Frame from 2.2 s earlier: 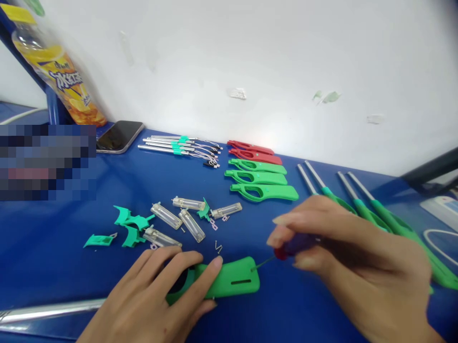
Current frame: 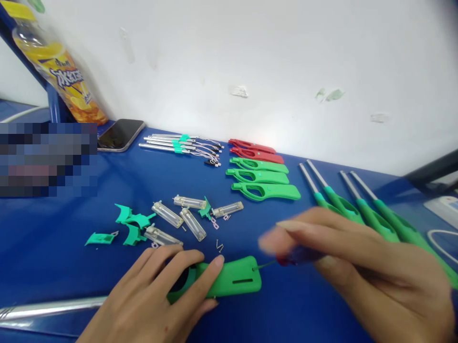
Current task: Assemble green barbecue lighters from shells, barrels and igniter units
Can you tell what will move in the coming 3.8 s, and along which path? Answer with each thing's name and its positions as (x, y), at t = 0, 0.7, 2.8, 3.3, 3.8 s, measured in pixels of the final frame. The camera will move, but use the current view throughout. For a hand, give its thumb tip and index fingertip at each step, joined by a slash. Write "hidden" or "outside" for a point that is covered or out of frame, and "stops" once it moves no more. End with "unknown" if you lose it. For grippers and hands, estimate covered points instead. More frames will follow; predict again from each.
assembled green barbecue lighter: (193, 279) (193, 279) hidden (188, 282) (183, 283)
screwdriver with purple and red handle: (282, 260) (281, 252) (254, 231) stops
right hand: (304, 262)/(283, 235) (293, 254)/(281, 214) (252, 251)/(254, 239) (244, 290)/(230, 261) (247, 293)/(233, 263)

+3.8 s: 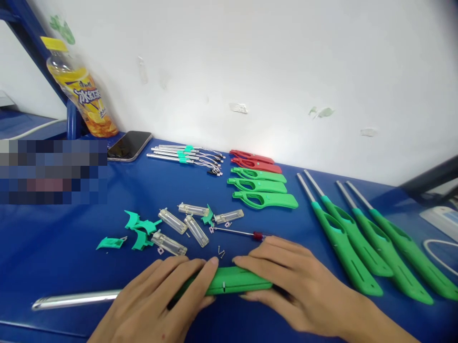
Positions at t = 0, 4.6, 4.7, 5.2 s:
assembled green barbecue lighter: (189, 285) hidden (332, 274) (317, 245)

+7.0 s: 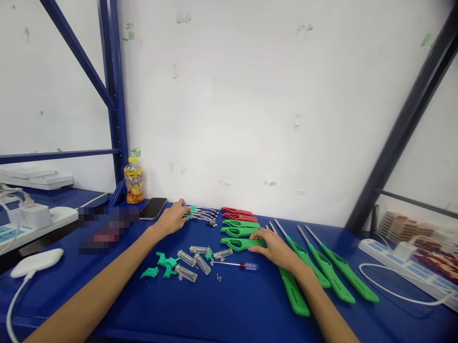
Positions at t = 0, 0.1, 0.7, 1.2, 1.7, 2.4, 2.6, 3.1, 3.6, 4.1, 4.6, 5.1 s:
green shell cover half: (245, 244) (245, 244) (245, 244) (244, 244) (244, 244) (244, 244) (244, 244) (244, 244) (245, 240) (233, 307) (257, 248) (256, 248)
metal barrel with teal collar and wired igniter: hidden hidden hidden hidden hidden hidden hidden hidden (193, 212) (199, 210) (201, 210) (207, 261)
right hand: (250, 246)/(249, 238) (250, 246)/(249, 238) (250, 247)/(250, 239) (250, 247)/(250, 239) (250, 247)/(250, 239) (250, 248)/(250, 240) (250, 248)/(250, 240) (250, 248)/(250, 240) (250, 245)/(251, 239) (243, 318)/(240, 300) (259, 248)/(262, 245) (246, 300)/(247, 272)

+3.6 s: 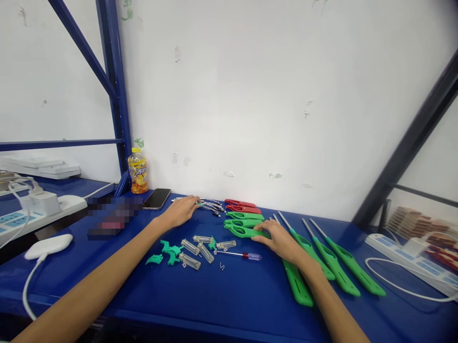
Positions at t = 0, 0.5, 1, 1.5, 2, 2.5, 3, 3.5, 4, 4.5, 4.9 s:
green shell cover half: (248, 232) (235, 294) (259, 239) stops
metal barrel with teal collar and wired igniter: (196, 203) (202, 201) (203, 201) (210, 250) (198, 294) (194, 294) (193, 290) (196, 289) (196, 290) (198, 299) (197, 299)
left hand: (201, 212)/(201, 204) (205, 208)/(205, 200) (207, 209)/(207, 200) (208, 249)/(218, 245) (191, 292)/(207, 280) (190, 294)/(204, 283) (185, 288)/(204, 283) (185, 288)/(206, 284) (187, 290)/(207, 284) (180, 301)/(213, 288) (178, 295)/(211, 289)
right hand: (252, 236)/(253, 230) (244, 306)/(242, 288) (262, 240)/(264, 237) (248, 289)/(249, 262) (241, 303)/(239, 292) (235, 318)/(234, 297) (238, 307)/(234, 295) (242, 302)/(235, 290) (242, 307)/(234, 297) (243, 317)/(237, 309) (243, 314)/(237, 308)

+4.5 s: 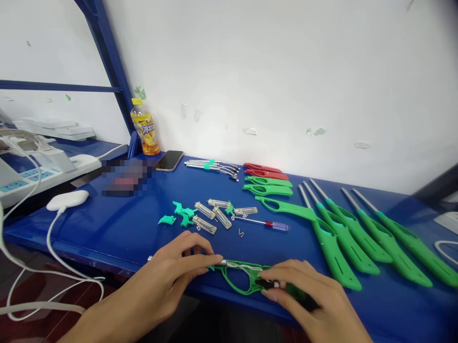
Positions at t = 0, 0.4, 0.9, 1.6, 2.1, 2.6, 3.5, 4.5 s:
green shell base half: (254, 276) (253, 276) (253, 275) (257, 279) (261, 278) (263, 278) (255, 277) (252, 277)
metal barrel with teal collar and wired igniter: (212, 264) (211, 264) (213, 261) (217, 267) (221, 275) (226, 276) (232, 291) (202, 265)
left hand: (192, 262)/(229, 256) (190, 258)/(226, 256) (190, 259)/(229, 253) (204, 263)/(236, 257) (206, 272)/(241, 261) (206, 279)/(242, 264) (211, 292)/(242, 278) (203, 266)/(220, 258)
right hand: (264, 287)/(257, 279) (265, 286)/(257, 278) (266, 282)/(257, 274) (275, 293)/(268, 267) (258, 299)/(247, 274) (265, 291)/(248, 273) (252, 291)/(247, 273) (261, 283)/(263, 243)

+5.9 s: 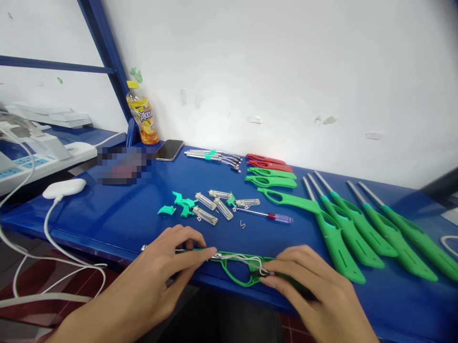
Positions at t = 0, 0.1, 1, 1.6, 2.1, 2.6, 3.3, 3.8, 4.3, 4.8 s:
green shell base half: (256, 268) (257, 268) (266, 264) (268, 264) (266, 264) (266, 264) (271, 265) stops
metal barrel with teal collar and wired igniter: (202, 252) (202, 253) (210, 247) (210, 246) (214, 244) (220, 246) (180, 240) (182, 237) stops
teal plastic trigger piece: (167, 210) (167, 210) (167, 210) (185, 204) (248, 259) (250, 262) (259, 263) stops
left hand: (193, 257)/(222, 250) (194, 256)/(222, 250) (169, 207)/(174, 190) (183, 206)/(189, 202) (231, 254)/(243, 262) (225, 252)/(241, 268) (245, 254)/(249, 262) (234, 250)/(253, 255) (246, 258)/(256, 261) (253, 265)/(252, 265)
right hand: (268, 273)/(262, 275) (266, 273)/(263, 276) (276, 272)/(274, 265) (277, 268)/(277, 269) (277, 265)/(277, 269) (278, 266)/(277, 270) (277, 268)/(273, 272) stops

